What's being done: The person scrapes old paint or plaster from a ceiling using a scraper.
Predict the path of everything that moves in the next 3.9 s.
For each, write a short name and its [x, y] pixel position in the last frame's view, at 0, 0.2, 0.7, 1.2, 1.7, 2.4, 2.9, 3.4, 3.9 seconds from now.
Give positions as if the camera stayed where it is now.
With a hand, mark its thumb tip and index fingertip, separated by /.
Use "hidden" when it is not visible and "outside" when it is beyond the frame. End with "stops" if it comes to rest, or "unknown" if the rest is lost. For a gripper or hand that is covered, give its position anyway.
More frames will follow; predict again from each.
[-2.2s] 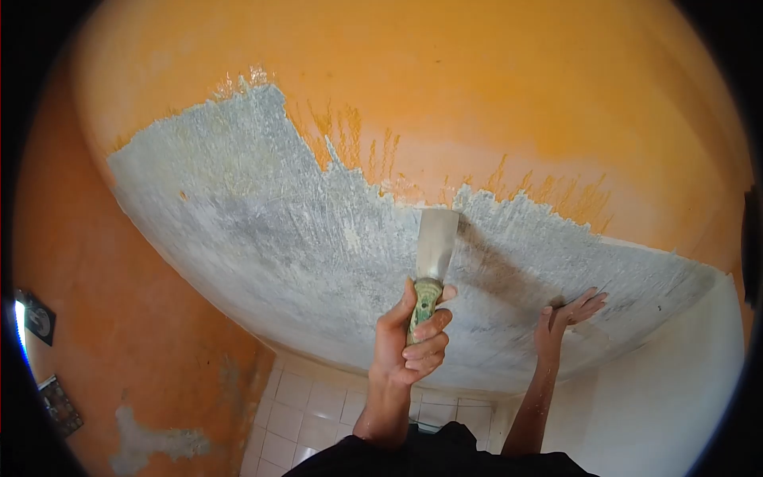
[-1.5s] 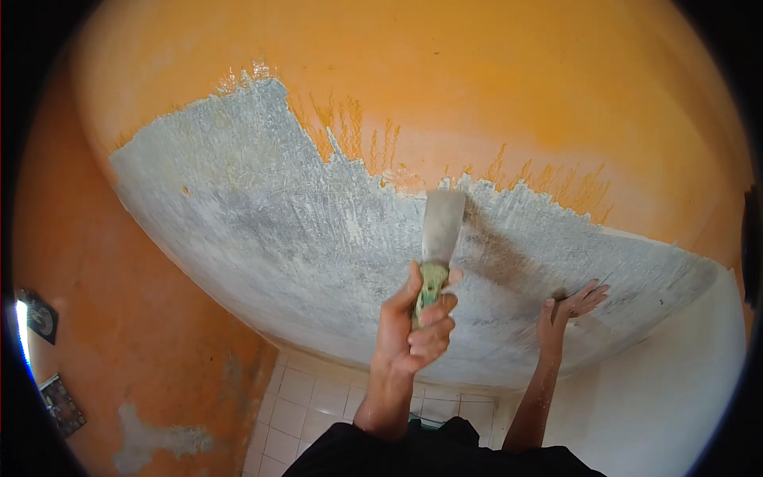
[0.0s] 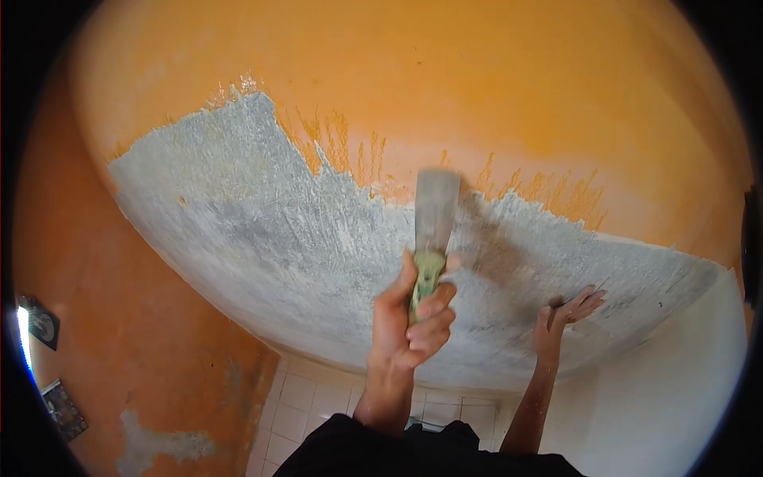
metal scraper with green handle: [430, 247] [414, 261] [408, 280] [404, 259] [411, 235] [410, 263] [412, 256] [414, 283] [399, 271]
left hand: [400, 258]/[457, 255] [388, 272]/[439, 275] [385, 285]/[429, 291] [376, 273]/[425, 276] [382, 253]/[436, 258] [383, 273]/[433, 277] [385, 268]/[436, 273] [389, 283]/[436, 285] [374, 280]/[420, 285]

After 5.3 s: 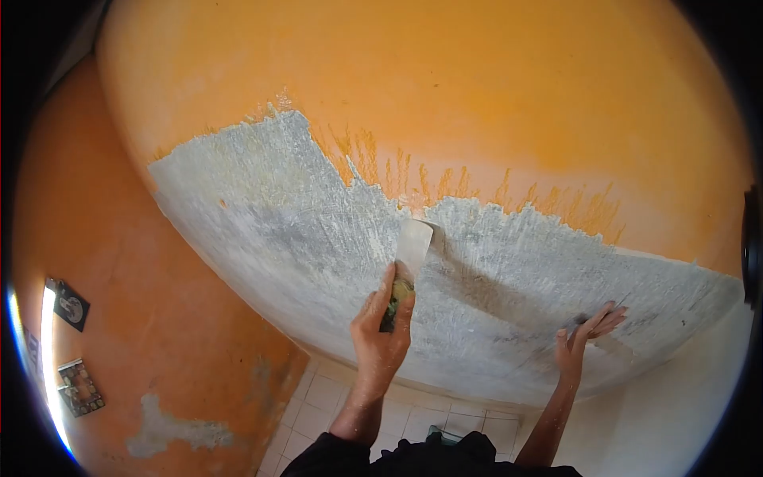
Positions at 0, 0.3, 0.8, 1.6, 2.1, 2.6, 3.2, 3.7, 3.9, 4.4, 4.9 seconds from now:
metal scraper with green handle: [405, 273] [408, 279] [415, 271] [413, 268] [399, 264] [407, 267] [423, 238] [419, 263] [423, 267] [422, 261] [390, 271]
left hand: [408, 296]/[391, 267] [416, 300]/[404, 277] [419, 289]/[407, 276] [417, 287]/[402, 274] [405, 285]/[392, 272] [409, 286]/[395, 269] [427, 267]/[413, 250] [421, 284]/[407, 269] [425, 286]/[413, 271] [425, 278]/[414, 264] [395, 279]/[384, 266]
right hand: [560, 331]/[613, 305] [559, 328]/[614, 308] [548, 335]/[599, 312] [550, 336]/[601, 315] [549, 338]/[600, 316] [548, 340]/[593, 319] [549, 341]/[595, 321] [550, 335]/[595, 313] [553, 334]/[597, 313] [552, 333]/[598, 310] [552, 336]/[604, 309]

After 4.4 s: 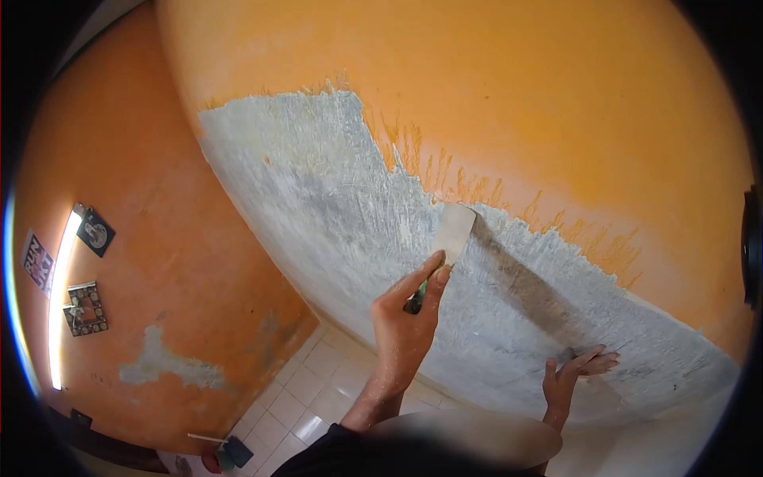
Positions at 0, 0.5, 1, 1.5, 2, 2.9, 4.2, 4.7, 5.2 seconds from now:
metal scraper with green handle: [441, 259] [410, 260] [413, 259] [422, 272] [429, 237] [399, 216] [378, 225] [477, 290] [565, 338]
left hand: [440, 275]/[433, 259] [413, 270]/[406, 255] [417, 259]/[410, 243] [423, 276]/[416, 260] [428, 259]/[421, 242] [404, 235]/[399, 222] [376, 231]/[373, 219] [479, 312]/[472, 288] [556, 360]/[560, 335]

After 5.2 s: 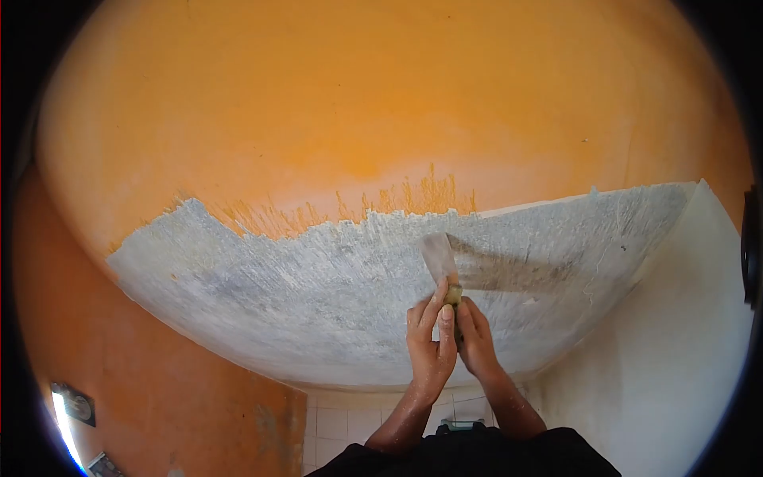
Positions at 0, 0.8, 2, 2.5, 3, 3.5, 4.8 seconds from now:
metal scraper with green handle: [451, 287] [463, 267] [466, 279] [464, 272] stops
left hand: [446, 310]/[441, 288] [412, 303]/[364, 293] [418, 301]/[363, 297] stops
right hand: [464, 307]/[445, 307] [472, 282]/[453, 300] [467, 306]/[467, 275] [458, 306]/[458, 269] [459, 306]/[459, 268] [464, 299]/[465, 262] [457, 300]/[463, 264]

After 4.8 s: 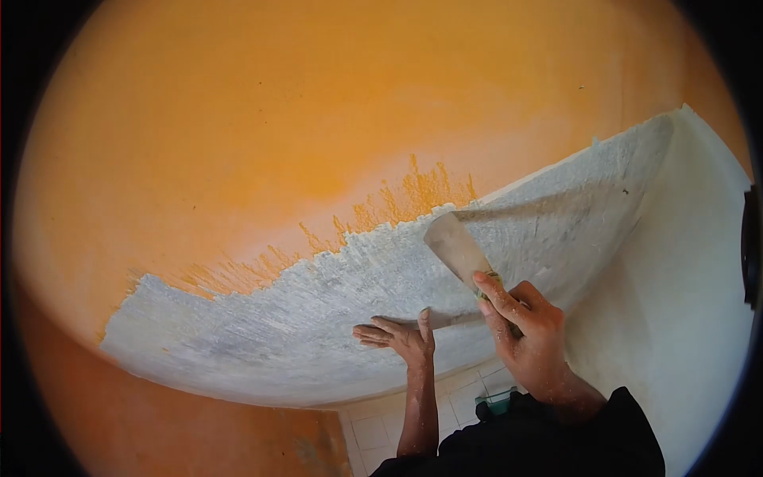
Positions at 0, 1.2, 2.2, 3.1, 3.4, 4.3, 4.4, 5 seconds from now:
metal scraper with green handle: [483, 277] [458, 279] [460, 275] [460, 279] [488, 284] [532, 255] [536, 253] [531, 250]
right hand: [480, 310]/[479, 270] [468, 313]/[462, 278] [460, 307]/[463, 269] [460, 311]/[461, 276] [484, 311]/[491, 278] [531, 288]/[538, 253] [532, 285]/[538, 249] [529, 273]/[533, 237]

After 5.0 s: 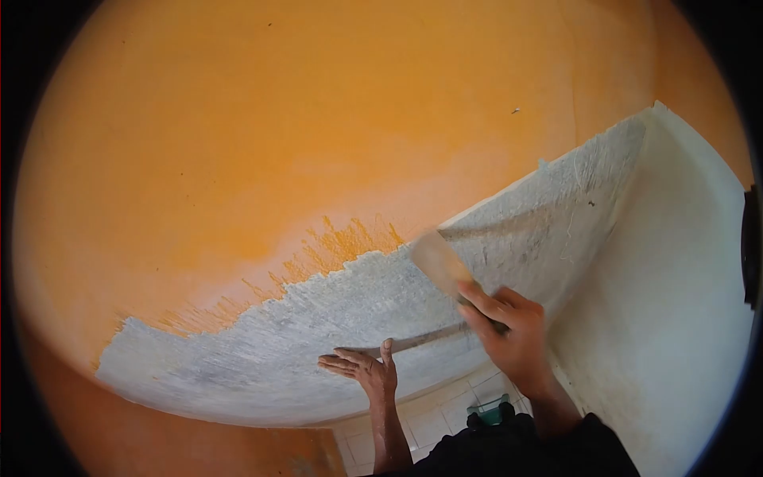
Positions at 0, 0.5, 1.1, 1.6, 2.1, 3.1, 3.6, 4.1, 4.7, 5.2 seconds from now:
metal scraper with green handle: [463, 289] [471, 296] [455, 286] [465, 289] [448, 275] [461, 295] [459, 301] [460, 303] [456, 295] [451, 293]
right hand: [463, 310]/[462, 277] [471, 320]/[470, 289] [462, 310]/[459, 279] [474, 318]/[469, 286] [463, 309]/[456, 275] [462, 319]/[458, 288] [461, 327]/[457, 297] [465, 325]/[459, 294] [460, 324]/[456, 292] [456, 322]/[454, 291]

